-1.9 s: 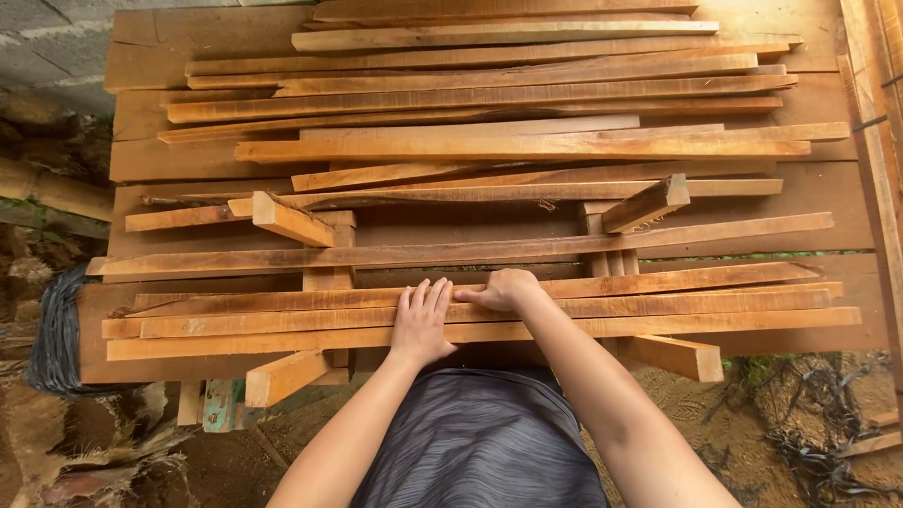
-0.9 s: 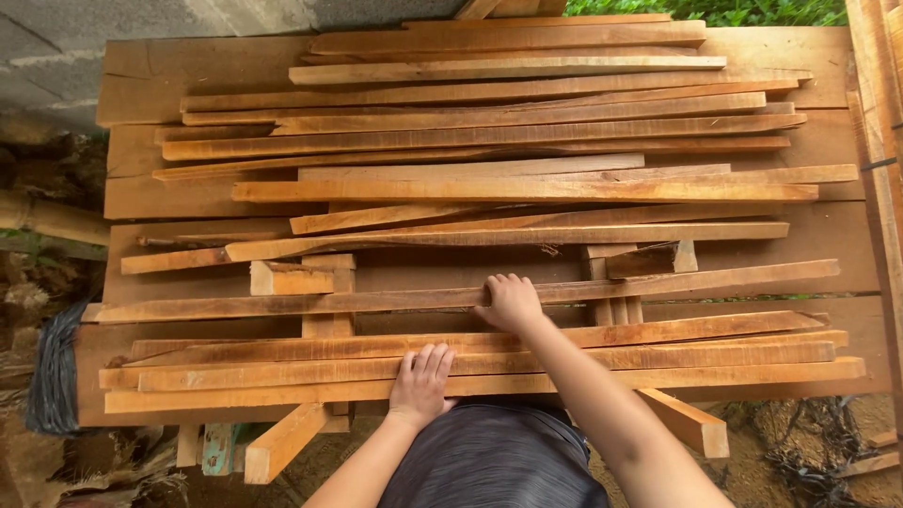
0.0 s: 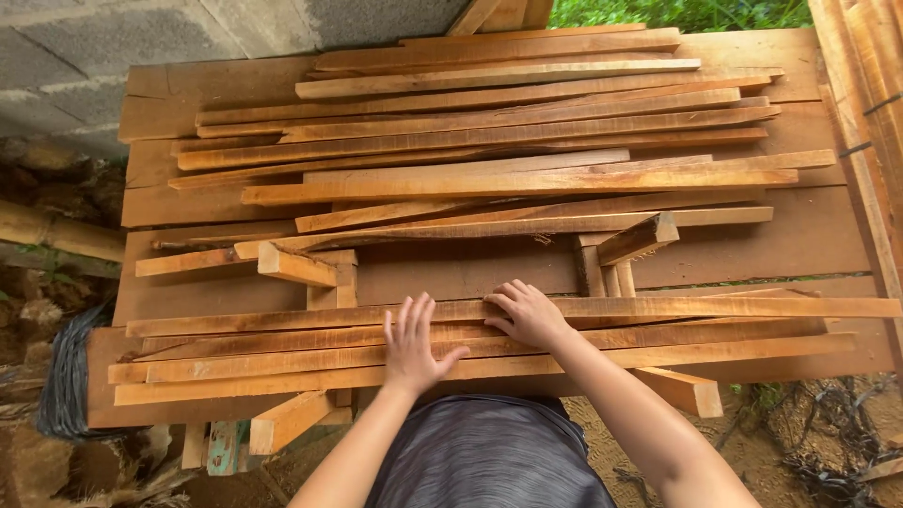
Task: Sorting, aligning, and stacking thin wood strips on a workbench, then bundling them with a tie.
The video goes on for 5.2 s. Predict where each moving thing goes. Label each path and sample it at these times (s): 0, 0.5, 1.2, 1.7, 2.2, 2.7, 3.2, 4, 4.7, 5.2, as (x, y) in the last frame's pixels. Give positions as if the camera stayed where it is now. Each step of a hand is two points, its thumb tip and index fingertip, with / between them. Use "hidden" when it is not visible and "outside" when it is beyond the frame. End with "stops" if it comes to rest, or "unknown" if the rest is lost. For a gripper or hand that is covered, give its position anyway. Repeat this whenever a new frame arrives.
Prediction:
long thin wood strip: (501, 309) (483, 320) (472, 320) (470, 322) (468, 327) (466, 328) (466, 328) (460, 327) (462, 327) (459, 294)
bunch of thin wood strips: (483, 353) (483, 353) (483, 353) (483, 353) (483, 353) (480, 358) (479, 357) (472, 353) (470, 355) (463, 322)
left hand: (468, 348)/(434, 300) (448, 336)/(431, 314) (446, 349)/(430, 324) (447, 356)/(429, 326) (447, 353)/(432, 325) (450, 392)/(434, 316) (444, 380)/(435, 314) (433, 380)/(434, 313) (384, 349)/(394, 357) (380, 316)/(392, 316)
right hand: (487, 323)/(489, 298) (494, 332)/(497, 309) (491, 331)/(497, 308) (493, 337)/(501, 313) (480, 336)/(491, 313) (474, 348)/(485, 316) (493, 381)/(483, 310) (486, 377)/(479, 308) (584, 338)/(560, 341) (572, 304)/(554, 309)

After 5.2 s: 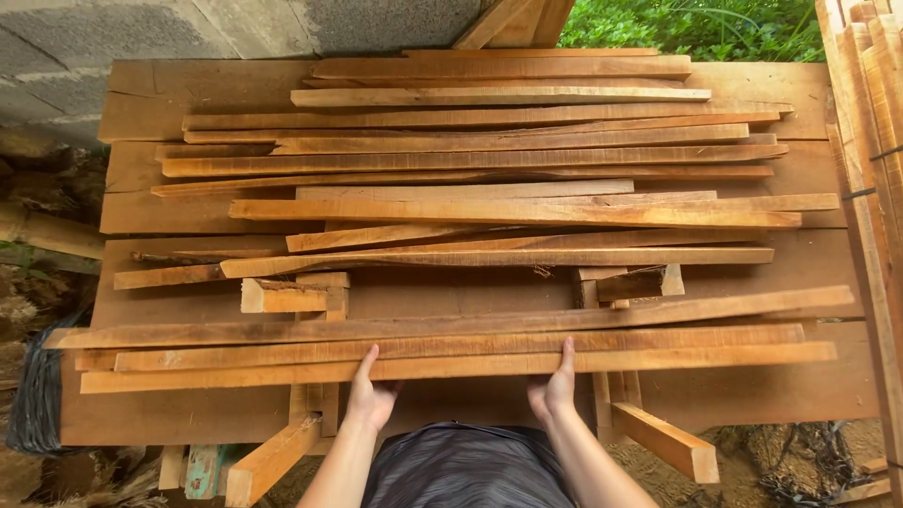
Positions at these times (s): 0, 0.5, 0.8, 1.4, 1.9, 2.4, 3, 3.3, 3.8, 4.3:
long thin wood strip: (454, 323) (464, 299) (464, 307) (478, 300) (484, 303) (528, 303) (535, 297) stops
bunch of thin wood strips: (459, 354) (468, 331) (473, 337) (492, 329) (522, 334) (548, 331) (574, 326) (566, 325) (574, 325) (559, 323)
left hand: (373, 348)/(385, 345) (433, 355)/(427, 368) (494, 353)/(467, 312) (599, 345)/(569, 296) (609, 320)/(566, 282) (702, 329)/(658, 281) (696, 336)/(686, 268) stops
right hand: (571, 341)/(552, 340) (547, 329)/(538, 356) (523, 346)/(543, 308) (706, 320)/(715, 292) (799, 318)/(796, 301) (775, 312)/(765, 301) (757, 312)/(744, 299) (800, 313)/(792, 305) (793, 322)/(794, 299) (748, 310)/(737, 294)

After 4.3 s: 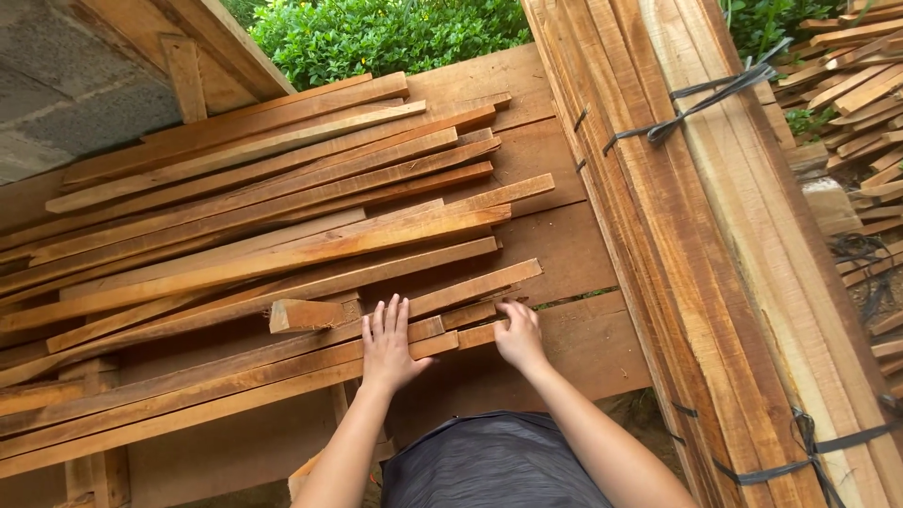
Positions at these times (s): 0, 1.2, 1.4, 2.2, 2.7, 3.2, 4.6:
long thin wood strip: (237, 361) (221, 359) (222, 359) (216, 367) (220, 362) (224, 357) (217, 359)
left hand: (428, 363)/(404, 301) (438, 359)/(400, 298) (437, 359)/(398, 298) (438, 358)/(397, 300) (439, 358)/(398, 298) (441, 356)/(400, 296) (440, 306)/(426, 294)
right hand: (496, 324)/(496, 307) (511, 314)/(519, 308) (516, 323)/(530, 301) (519, 317)/(525, 292) (536, 264)/(506, 287) (515, 293)/(509, 289) (509, 267)/(508, 269)

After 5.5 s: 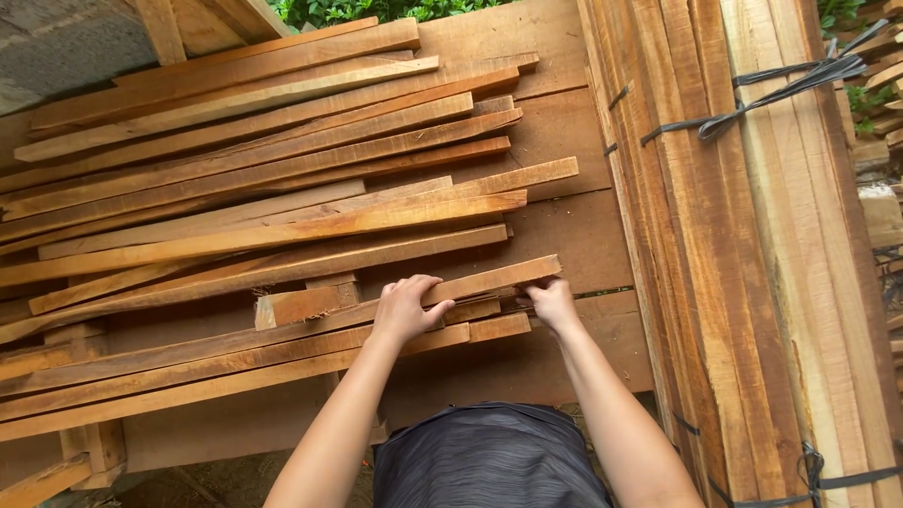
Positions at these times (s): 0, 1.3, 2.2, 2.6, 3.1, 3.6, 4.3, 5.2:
long thin wood strip: (226, 343) (215, 346) (203, 361) (201, 366) (207, 362) stops
left hand: (446, 305)/(440, 282) (448, 304)/(440, 283) (447, 353)/(416, 303) (440, 359)/(418, 305) (440, 343)/(424, 313) (437, 335)/(424, 317) (443, 334)/(427, 316) (496, 321)/(487, 304)
right hand: (525, 288)/(527, 278) (521, 241)/(509, 255) (499, 305)/(509, 298) (487, 304)/(505, 296) (548, 295)/(556, 287) (554, 238)/(522, 255) (536, 252)/(510, 263) (523, 256)/(509, 267)

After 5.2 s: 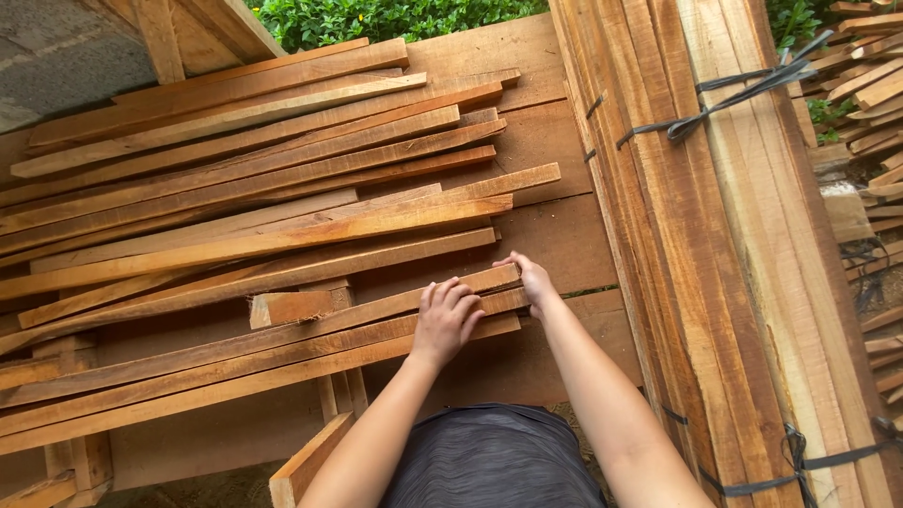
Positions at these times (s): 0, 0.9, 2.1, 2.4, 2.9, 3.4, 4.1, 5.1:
long thin wood strip: (202, 351) (191, 367) (196, 350) (204, 346) (201, 349) (195, 356) (209, 348) (205, 351)
left hand: (485, 313)/(476, 298) (432, 354)/(404, 292) (452, 328)/(430, 280) (473, 309)/(458, 270) (478, 303)/(468, 268) (460, 342)/(453, 322) (517, 331)/(513, 307) (488, 340)/(474, 268)
right hand: (510, 252)/(496, 263) (516, 329)/(521, 308) (521, 254)/(499, 259) (507, 259)/(499, 267) (516, 255)/(501, 252) (524, 259)/(500, 258) (526, 259)/(506, 263) (521, 255)/(499, 260)

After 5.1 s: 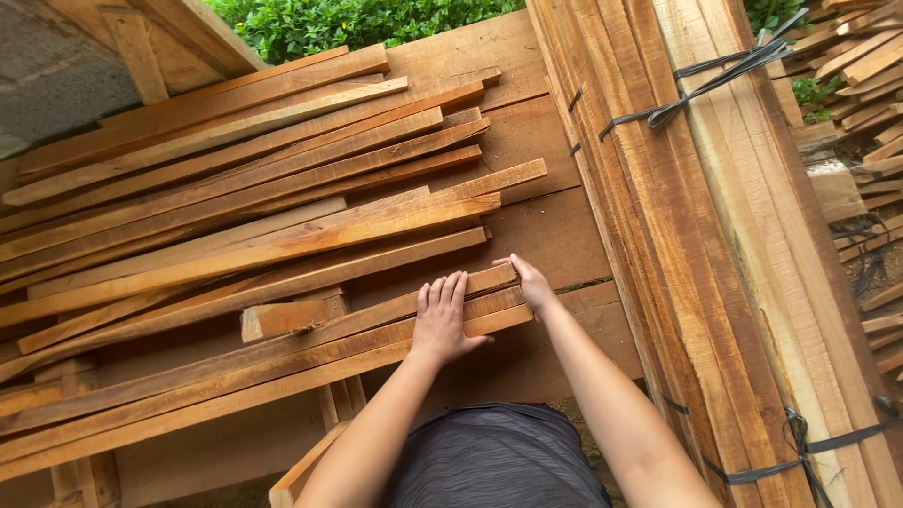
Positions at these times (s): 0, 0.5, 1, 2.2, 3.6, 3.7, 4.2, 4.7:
long thin wood strip: (195, 371) (176, 379) (130, 403) (169, 386) (165, 388) (169, 386) (105, 407) (82, 404)
bunch of thin wood strips: (219, 392) (197, 400) (157, 424) (196, 406) (191, 411) (196, 410) (131, 429) (95, 429)
left hand: (482, 343)/(464, 272) (413, 342)/(400, 302) (282, 401)/(265, 356) (174, 427)/(162, 383) (175, 426)/(164, 390) (178, 427)/(166, 389) (145, 437)/(126, 395) outside
right hand: (510, 257)/(489, 262) (440, 294)/(442, 285) (345, 360)/(354, 341) (224, 428)/(192, 367) (195, 434)/(176, 379) (197, 432)/(182, 378) (138, 421)/(124, 398) outside

